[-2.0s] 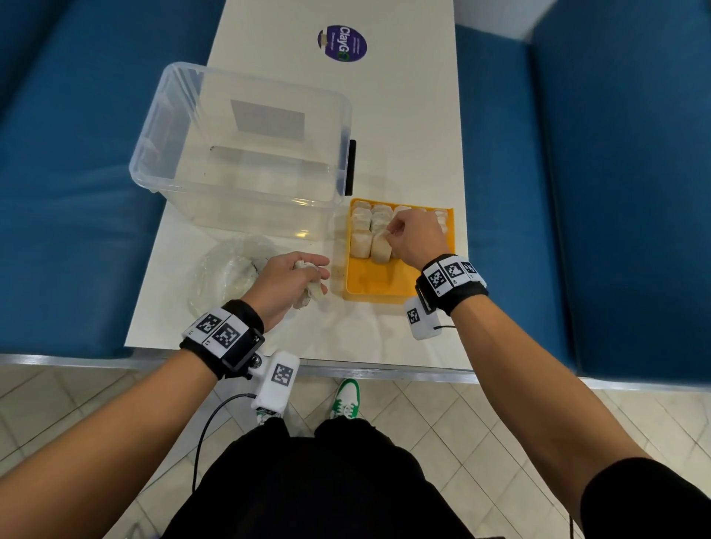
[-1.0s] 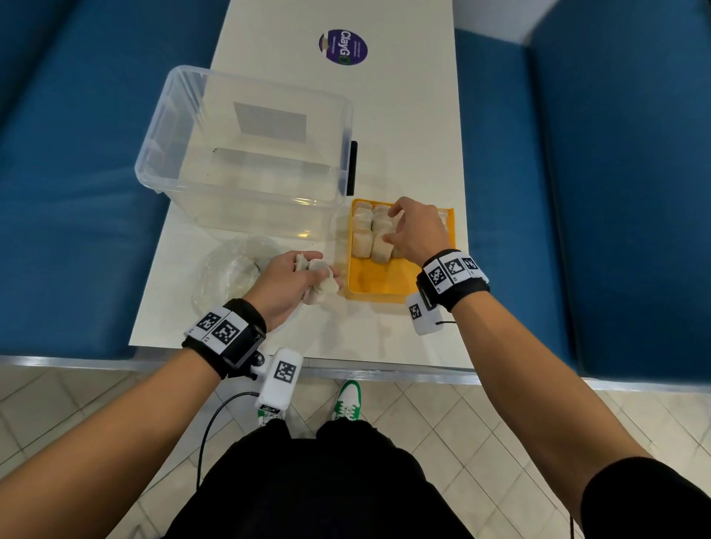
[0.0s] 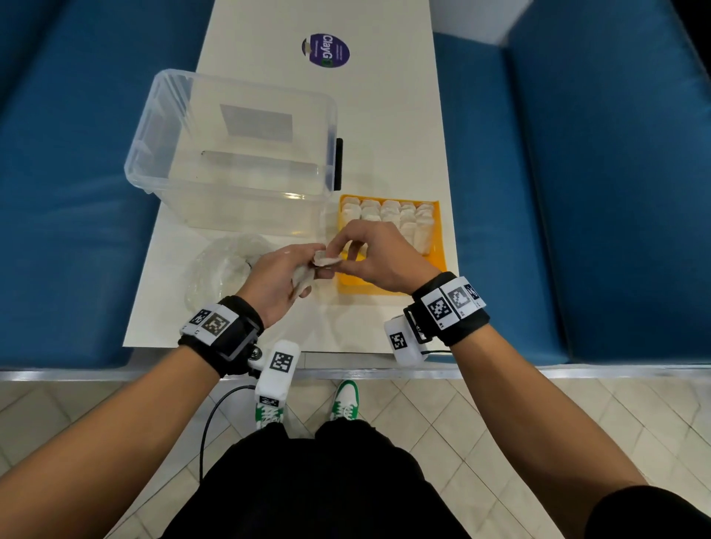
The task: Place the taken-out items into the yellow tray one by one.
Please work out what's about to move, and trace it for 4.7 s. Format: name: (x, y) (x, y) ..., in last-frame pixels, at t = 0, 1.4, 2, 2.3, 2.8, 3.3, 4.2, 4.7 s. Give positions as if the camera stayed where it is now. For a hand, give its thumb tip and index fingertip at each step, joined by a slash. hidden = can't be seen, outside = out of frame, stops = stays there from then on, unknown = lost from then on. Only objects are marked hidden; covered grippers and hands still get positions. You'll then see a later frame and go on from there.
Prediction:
white tea bag: (325, 260) (332, 238) (381, 226) (390, 256) (390, 242) stops
white tea bag: hidden hidden hidden hidden hidden (316, 270) (331, 248) (344, 247)
small bunch of tea bags: (302, 278) (306, 265) (307, 278) (305, 280) (302, 279) (308, 267) (301, 264) (308, 261)
left hand: (312, 253)/(325, 251) (329, 254)/(323, 248) (310, 267)/(325, 260) (312, 268)/(326, 262) (304, 277)/(323, 261) (313, 274)/(322, 258) (329, 260)/(330, 257) (339, 257)/(337, 258)
right hand: (329, 265)/(333, 255) (337, 225)/(331, 217) (393, 212)/(386, 213) (398, 243)/(393, 245) (398, 227)/(393, 229) (374, 220)/(371, 220) (336, 241)/(338, 241) (351, 230)/(350, 232)

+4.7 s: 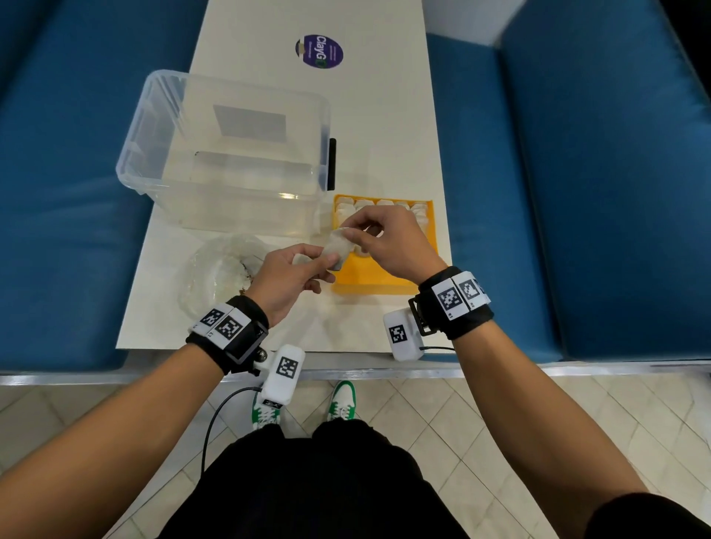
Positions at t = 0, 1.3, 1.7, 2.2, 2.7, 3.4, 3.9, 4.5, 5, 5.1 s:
white tea bag: (338, 247) (401, 241) stops
white tea bag: hidden (329, 260) (335, 260) (343, 258) (334, 250) (319, 253) (328, 246) (338, 246) (340, 244) (344, 240)
left hand: (333, 257)/(331, 257) (338, 270)/(335, 258) (338, 265)/(344, 260) (343, 266)/(343, 263) (333, 257)/(326, 244) (310, 242)/(330, 246) (332, 250)/(342, 251) (348, 261)/(344, 252) stops
right hand: (344, 230)/(344, 232) (411, 225)/(405, 227) (404, 208)/(400, 208) (342, 245)/(346, 249) (339, 251)/(342, 246) (329, 255)/(325, 251) (338, 230)/(338, 234) (341, 234)/(344, 234) (353, 222)/(352, 226) (353, 220)/(352, 222)

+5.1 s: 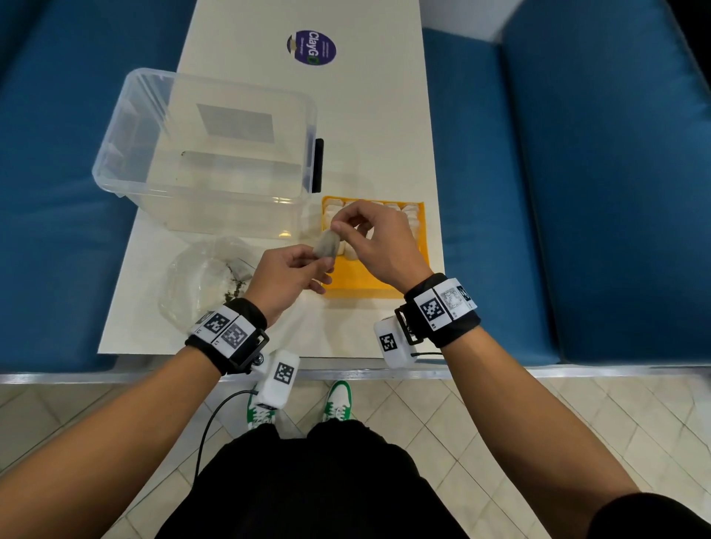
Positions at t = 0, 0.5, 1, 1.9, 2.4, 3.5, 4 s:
white tea bag: (328, 244) (382, 225) (406, 253) stops
clear plastic bag: (206, 280) (206, 280) (206, 280) (206, 280) (220, 294) (225, 285) (232, 291)
left hand: (331, 263)/(328, 262) (327, 260)/(339, 261) (332, 272)/(341, 273) (280, 258)/(285, 279) (242, 303)/(234, 286) (241, 284)/(242, 276) (221, 273)/(222, 268)
right hand: (336, 224)/(336, 226) (389, 212)/(386, 210) (408, 247)/(406, 247) (388, 227)/(382, 225) (260, 273)/(259, 266) (249, 295)/(248, 282) (264, 287)/(257, 285)

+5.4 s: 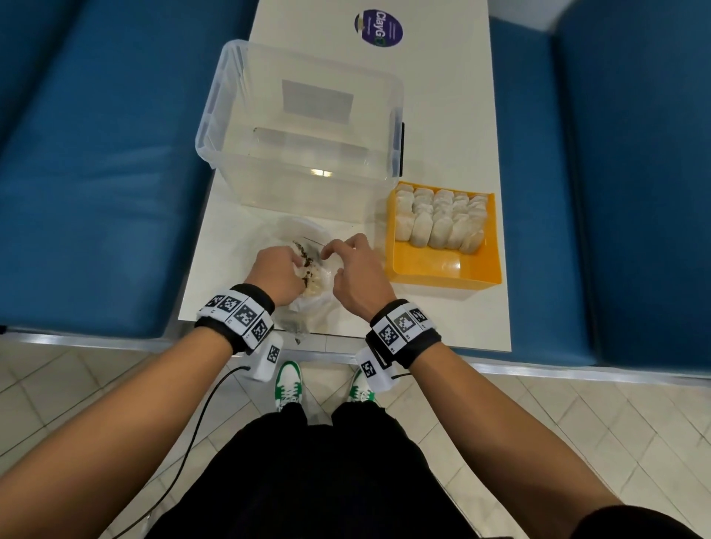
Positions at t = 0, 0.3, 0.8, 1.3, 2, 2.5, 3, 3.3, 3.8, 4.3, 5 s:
clear plastic bag: (304, 270) (301, 270) (295, 280) (283, 277) (293, 307) (297, 291) (303, 277) (303, 269) (310, 282) stops
bunch of white tea bags: hidden hidden hidden hidden hidden hidden hidden (303, 267) (320, 253) (321, 247) (295, 260)
left hand: (299, 280)/(299, 263) (296, 267)/(303, 259) (305, 237)/(306, 261) (278, 236)/(292, 241) (301, 264)/(280, 253) (277, 277)/(259, 285) (267, 265)/(264, 275) (267, 257)/(251, 270) (278, 232)/(260, 263) (278, 246)/(287, 234) (293, 223)/(311, 235)
right hand: (345, 277)/(324, 257) (320, 272)/(319, 254) (318, 258)/(318, 253) (306, 262)/(295, 252) (318, 287)/(299, 284) (296, 300)/(303, 261) (290, 285)/(294, 252) (306, 279)/(310, 270) (314, 261)/(318, 249) (318, 252)/(321, 246) (296, 264)/(292, 238)

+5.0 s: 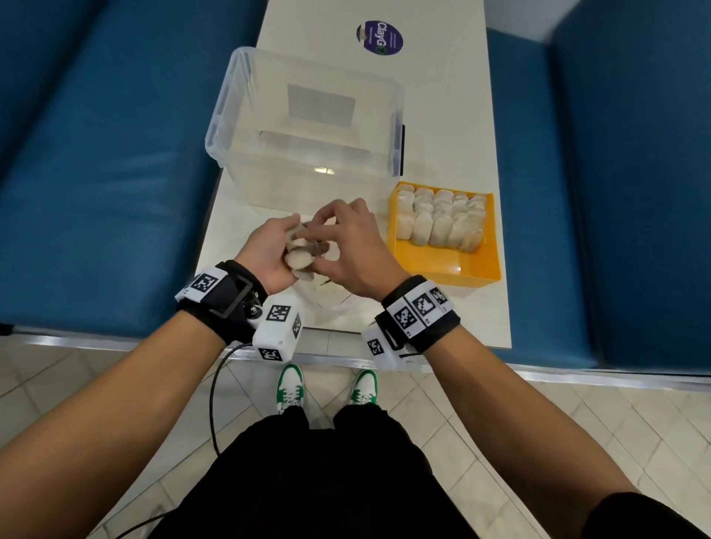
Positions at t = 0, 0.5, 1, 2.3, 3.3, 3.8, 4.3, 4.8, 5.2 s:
clear plastic bag: (324, 283) (324, 283) (315, 260) (298, 239) stops
bunch of white tea bags: (300, 255) (272, 214) (265, 236) (378, 255) (390, 240) (386, 244) (351, 266) (363, 258) (366, 249)
white tea bag: hidden hidden hidden (410, 222) (426, 204) (429, 208) (433, 238) (443, 241) (443, 235)
left hand: (298, 218)/(315, 230) (287, 219)/(289, 223) (271, 251)/(264, 255) (409, 216)/(409, 234) (425, 206)/(417, 211) (431, 223)/(418, 222) (374, 235)/(389, 239) (376, 229)/(391, 232) (383, 225)/(378, 222)
right hand: (301, 258)/(297, 232) (357, 260)/(375, 248) (372, 265)/(374, 255) (423, 210)/(418, 213) (433, 213)/(432, 214) (445, 194)/(441, 191) (439, 228)/(438, 226) (454, 224)/(448, 226) (458, 221)/(450, 220)

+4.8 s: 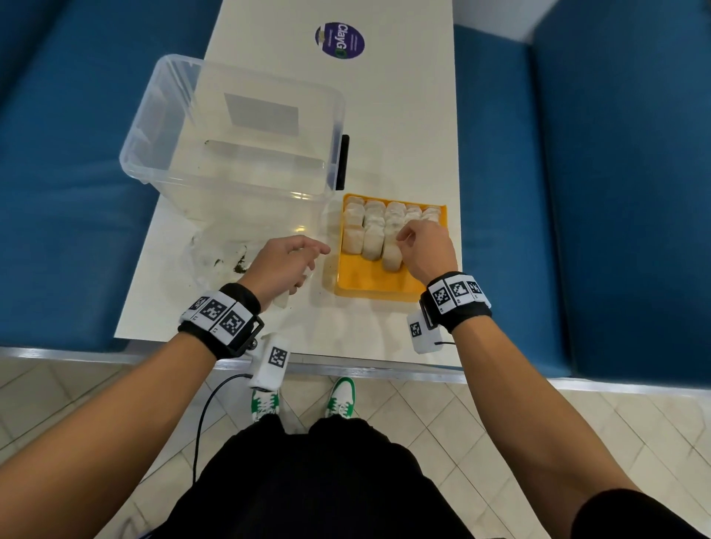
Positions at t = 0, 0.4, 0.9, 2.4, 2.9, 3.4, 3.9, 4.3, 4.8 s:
bunch of white tea bags: (298, 278) (303, 268) (321, 260) (322, 285) (325, 281) (323, 279) (338, 263) (347, 282) (345, 285)
white tea bag: hidden hidden (341, 233) (403, 232) (415, 266) (413, 255) (416, 257) hidden hidden
white tea bag: hidden hidden hidden hidden hidden hidden (346, 240) (374, 237) (381, 246)
left hand: (312, 247)/(329, 250) (320, 243)/(317, 239) (341, 221)/(347, 236) (352, 262)/(351, 268) (338, 264)/(348, 259) (335, 265)/(344, 256) (359, 254)/(361, 249) (380, 257)/(373, 253) (375, 246)/(376, 253)
right hand: (404, 238)/(398, 241) (408, 235)/(401, 234) (352, 231)/(358, 229) (413, 218)/(409, 218) (420, 253)/(416, 254) (426, 234)/(419, 239) (432, 203)/(426, 203) (369, 238)/(375, 230) (384, 227)/(383, 228)

